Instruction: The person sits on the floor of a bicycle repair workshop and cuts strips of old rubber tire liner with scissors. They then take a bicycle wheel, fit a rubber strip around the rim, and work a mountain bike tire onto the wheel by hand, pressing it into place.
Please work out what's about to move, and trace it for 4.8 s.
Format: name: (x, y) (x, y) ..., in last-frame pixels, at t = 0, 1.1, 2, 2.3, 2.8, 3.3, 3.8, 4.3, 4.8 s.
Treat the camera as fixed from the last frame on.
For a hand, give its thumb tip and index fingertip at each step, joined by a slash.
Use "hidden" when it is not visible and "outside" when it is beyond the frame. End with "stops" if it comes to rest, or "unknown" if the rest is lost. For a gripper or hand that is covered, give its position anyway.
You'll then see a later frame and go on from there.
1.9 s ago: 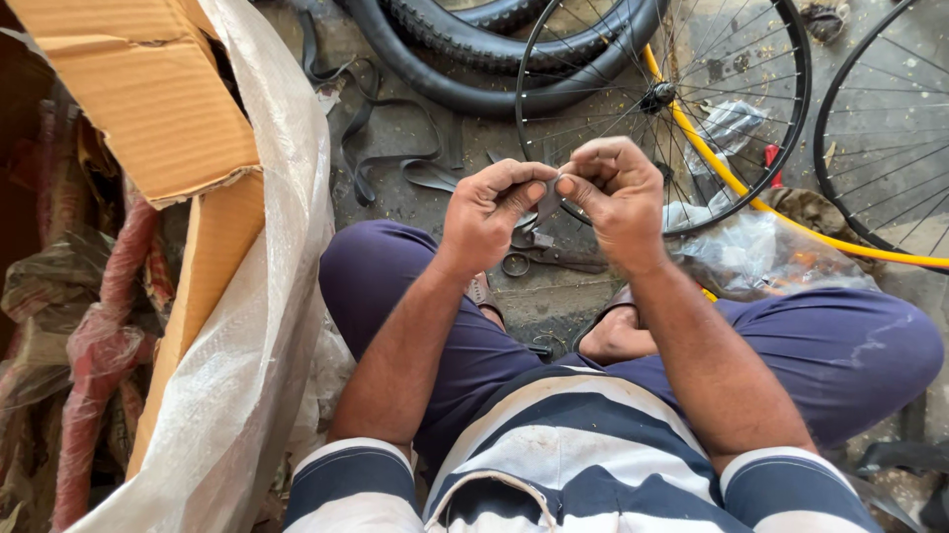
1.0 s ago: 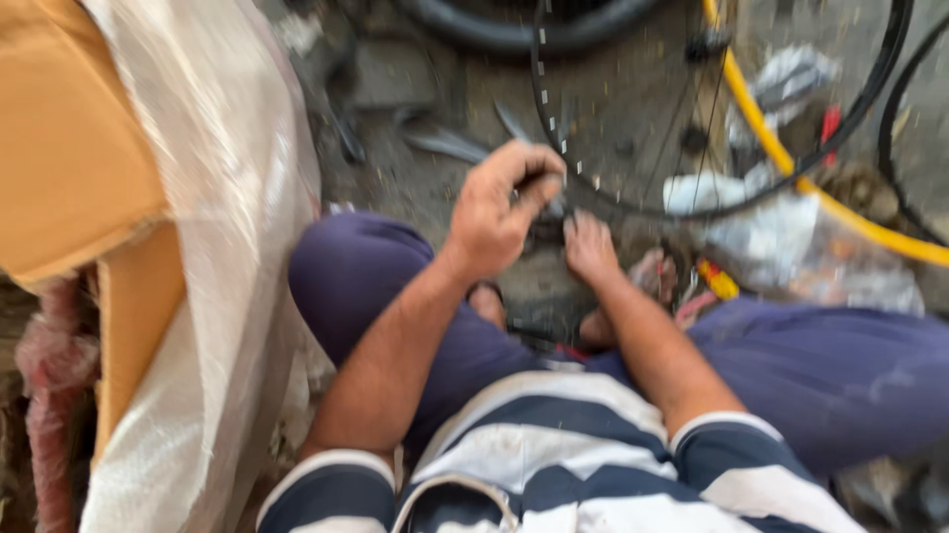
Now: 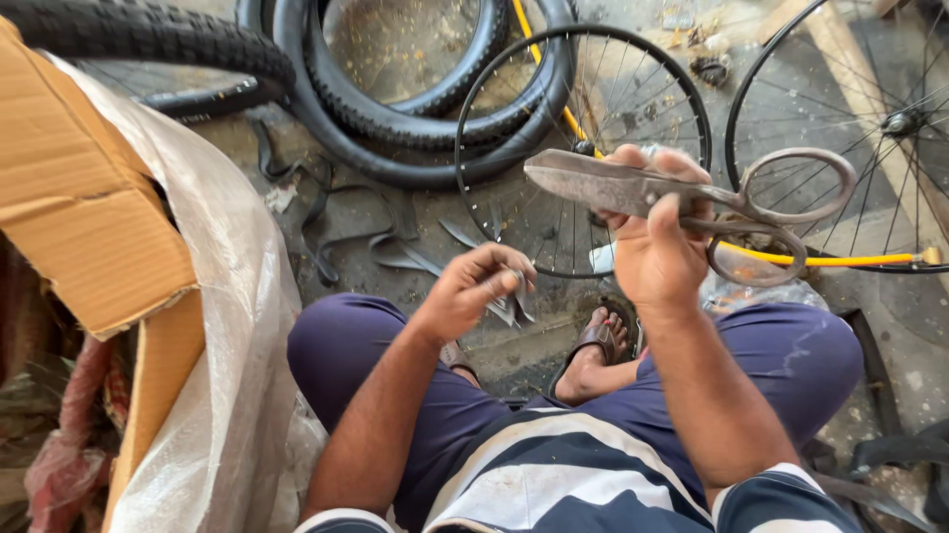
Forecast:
grey rubber rim strip: (512, 301) (490, 272) (507, 289) (516, 293) (513, 301) (495, 278) (489, 275) (497, 288) (491, 289)
large metal scissors: (682, 197) (496, 271) (576, 261) (600, 250) (608, 253) (537, 288) (536, 286) (536, 284) (866, 372)
left hand: (514, 275)/(521, 267) (490, 237)/(495, 231) (514, 267)/(518, 256) (522, 274)/(528, 262) (522, 282)/(529, 270) (500, 263)/(490, 251) (507, 274)/(489, 257) (501, 269)/(484, 257) (482, 255)/(480, 245)
right hand: (661, 218)/(667, 166) (508, 322)/(487, 307) (526, 301)/(544, 287) (532, 280)/(558, 263) (534, 287)/(561, 269) (513, 346)/(548, 285) (505, 345)/(548, 277) (511, 327)/(556, 300) (822, 330)/(848, 330)

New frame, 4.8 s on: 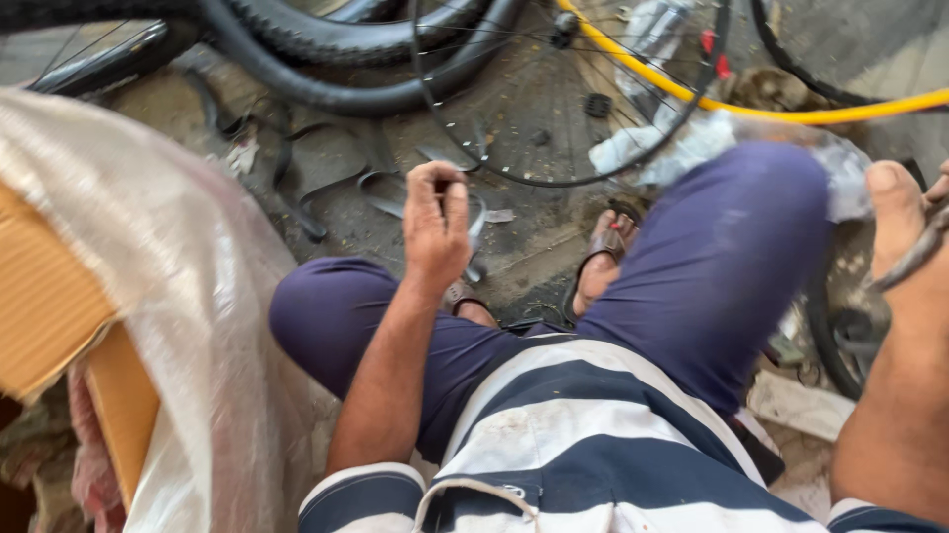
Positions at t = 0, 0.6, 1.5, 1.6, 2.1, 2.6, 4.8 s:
grey rubber rim strip: (474, 222) (410, 227) (403, 215) (402, 215) (422, 201) (385, 178) (301, 64)
large metal scissors: (922, 249) (829, 231) (808, 221) (808, 221) hidden hidden hidden
black spoked bicycle wheel with red rim bed: (565, 30) (565, 30) (565, 30) (565, 30) (565, 30) (575, 6) (482, 176)
yellow and red glue tube: (673, 215) (673, 215) (733, 257) (764, 278) hidden hidden hidden
left hand: (457, 185)/(453, 174) (364, 245)/(355, 196) (358, 212)/(361, 187) (357, 208)/(364, 183) (411, 188)/(407, 158) (341, 148)/(329, 126) (360, 50)/outside
right hand: (869, 200)/(902, 195) (799, 263)/(839, 260) (724, 260)/(739, 247) (753, 283)/(774, 270) (818, 219)/(837, 217) (549, 143)/(560, 113) (661, 174)/(681, 124)

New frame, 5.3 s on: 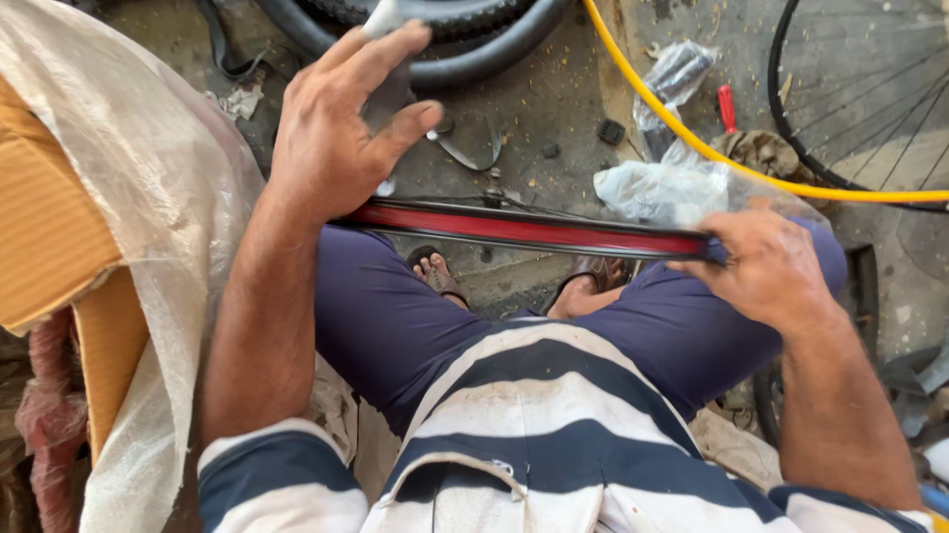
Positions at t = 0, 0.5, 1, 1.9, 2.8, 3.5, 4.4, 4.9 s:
grey rubber rim strip: (389, 89) (470, 70) (469, 188) (519, 118) (552, 228) (528, 235) (538, 249) (545, 249)
black spoked bicycle wheel with red rim bed: (504, 219) (543, 215) (555, 228) (510, 216) (510, 216) (510, 216) (510, 212) (503, 218)
left hand: (438, 114)/(419, 33) (480, 119)/(503, 90) (473, 234)/(479, 218) (483, 168)/(487, 127) (380, 214)/(372, 212) (368, 225)/(358, 220) (383, 233)/(359, 227) (380, 234)/(356, 235)
right hand: (673, 266)/(696, 231) (737, 237)/(744, 218) (765, 231)/(772, 227) (603, 98)/(599, 71) (761, 211)/(783, 196) (708, 223)/(724, 208) (703, 242)/(740, 233) (716, 247)/(755, 246)

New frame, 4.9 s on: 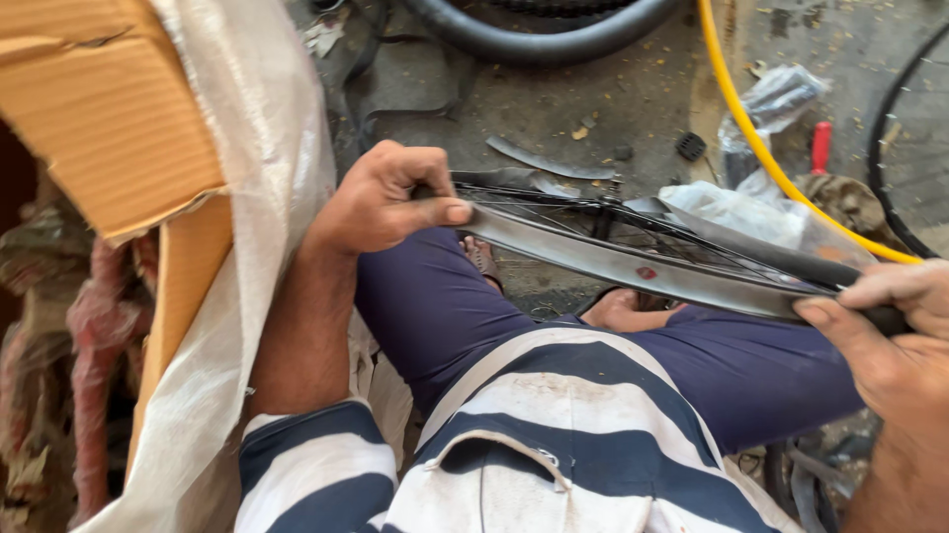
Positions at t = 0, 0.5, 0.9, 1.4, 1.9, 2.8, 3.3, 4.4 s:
grey rubber rim strip: (630, 268) (622, 272) (605, 280) (609, 279) (601, 272) (613, 267) (619, 273) (739, 96)
black spoked bicycle wheel with red rim bed: (602, 230) (623, 235) (665, 238) (665, 235) (662, 233) (670, 233) (668, 234) (734, 214)
left hand: (467, 217)/(440, 212) (461, 224)/(436, 208) (445, 223)/(425, 210) (441, 218)/(418, 208) (430, 212)/(413, 201) (447, 214)/(451, 187) (448, 217)/(453, 205) (445, 82)/(386, 32)
right hand: (808, 304)/(853, 314) (824, 319)/(847, 301) (814, 324)/(830, 318) (823, 323)/(831, 314) (814, 319)/(829, 309) (816, 307)/(835, 291) (833, 315)/(841, 283) outside

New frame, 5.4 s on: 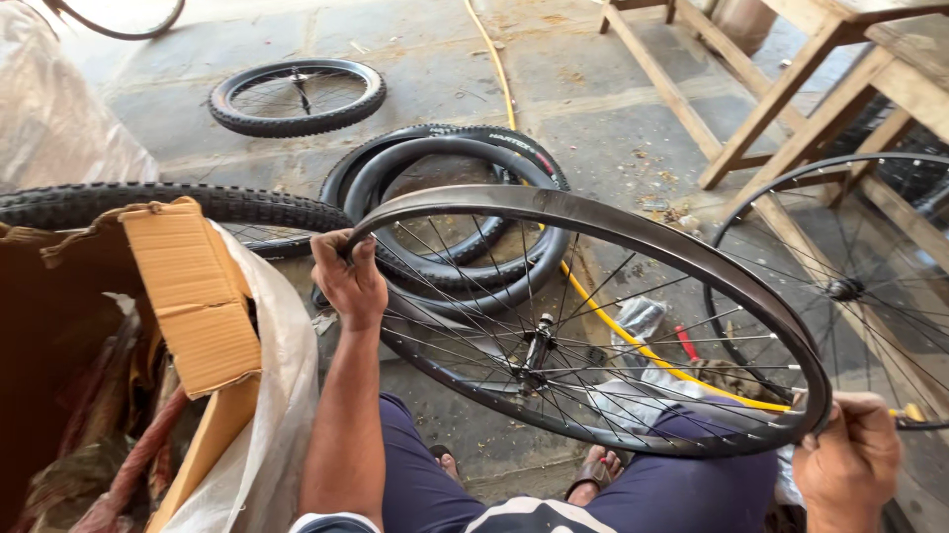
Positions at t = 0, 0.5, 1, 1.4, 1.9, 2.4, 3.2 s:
grey rubber rim strip: (615, 222) (637, 354) (665, 350) (676, 354) (700, 377) (691, 245) (675, 207)
black spoked bicycle wheel with red rim bed: (540, 343) (575, 327) (585, 300) (587, 277) (586, 270) (598, 263) (588, 252)
left hand: (366, 236)/(353, 244) (342, 224)/(342, 232) (374, 249)/(386, 257) (415, 261)/(423, 268) (491, 287)/(504, 299) (552, 342)/(575, 350) (568, 349)/(587, 359)
right hand: (831, 410)/(824, 424) outside outside outside outside (717, 364)/(762, 364) (693, 353)/(740, 352)

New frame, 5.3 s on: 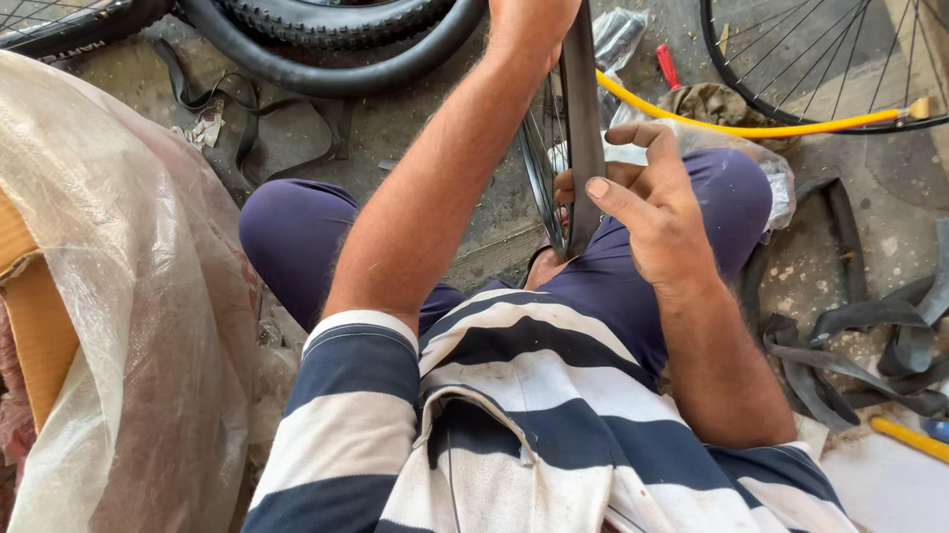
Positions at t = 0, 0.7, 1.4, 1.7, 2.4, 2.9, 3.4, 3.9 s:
grey rubber rim strip: (583, 126) (579, 102) outside (459, 39) outside (468, 62) (507, 35) (481, 85)
black spoked bicycle wheel with red rim bed: (564, 133) (565, 102) (498, 84) (456, 90) (439, 76) (451, 104) (468, 100) (469, 126)
right hand: (595, 180)/(613, 136) (582, 175)/(596, 160) (572, 4)/outside (473, 36)/(460, 23) (466, 111)/(439, 95) (480, 69)/(469, 52) outside (600, 19)/outside

